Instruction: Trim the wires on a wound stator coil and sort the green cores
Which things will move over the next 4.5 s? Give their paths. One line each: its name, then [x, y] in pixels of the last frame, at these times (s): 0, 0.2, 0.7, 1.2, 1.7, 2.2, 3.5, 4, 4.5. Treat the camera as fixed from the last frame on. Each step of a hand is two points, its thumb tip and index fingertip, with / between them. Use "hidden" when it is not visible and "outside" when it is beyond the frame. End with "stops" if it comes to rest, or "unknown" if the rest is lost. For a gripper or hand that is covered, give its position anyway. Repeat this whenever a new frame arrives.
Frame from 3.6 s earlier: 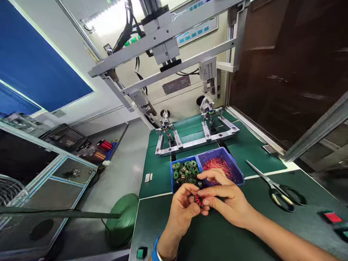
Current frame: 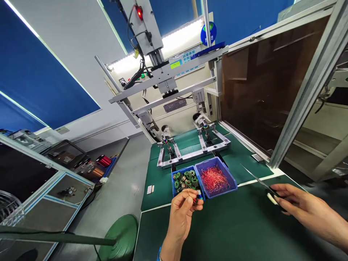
red wound stator coil: [195, 201] [198, 195] [208, 192] [210, 189] [212, 192] [213, 208] [233, 240] [229, 239] [175, 244]
scissors with black and cream handles: [270, 191] [263, 199] [235, 188] [238, 186] [240, 189] [269, 200] [276, 210] stops
left hand: [193, 197]/[195, 198] [195, 190]/[197, 192] [216, 183]/[210, 188] [217, 183]/[212, 184] [220, 184]/[215, 187] [212, 202]/[213, 205] [223, 242]/[234, 226] [234, 254]/[222, 223] [181, 246]/[173, 232]
right hand: [273, 196]/[268, 190] [265, 204]/[253, 192] [241, 193]/[229, 191] [246, 189]/[234, 190] [245, 194]/[237, 193] [277, 209]/[271, 204] [242, 235]/[242, 253] [233, 243]/[230, 233] [219, 249]/[215, 247]

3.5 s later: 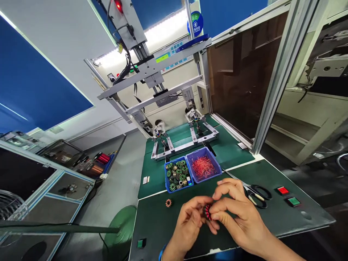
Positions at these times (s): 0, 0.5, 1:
red wound stator coil: [208, 212] [205, 211] [166, 223]
left hand: [199, 213]/[212, 202] [208, 222]/[202, 200] [171, 223]/[165, 214]
right hand: [215, 207]/[214, 220] [208, 214]/[205, 207] [203, 223]/[200, 222]

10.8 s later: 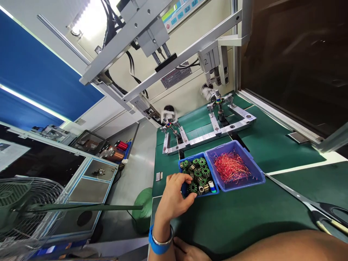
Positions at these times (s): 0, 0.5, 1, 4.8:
left hand: [190, 193]/[191, 183] [184, 185]/[185, 178] [183, 178]/[183, 171] [197, 192]/[188, 186]

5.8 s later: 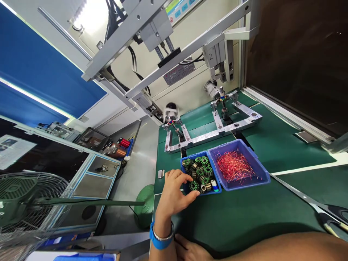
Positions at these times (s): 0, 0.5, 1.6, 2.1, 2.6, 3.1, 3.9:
right hand: outside/[170, 256] outside/[175, 260] outside stops

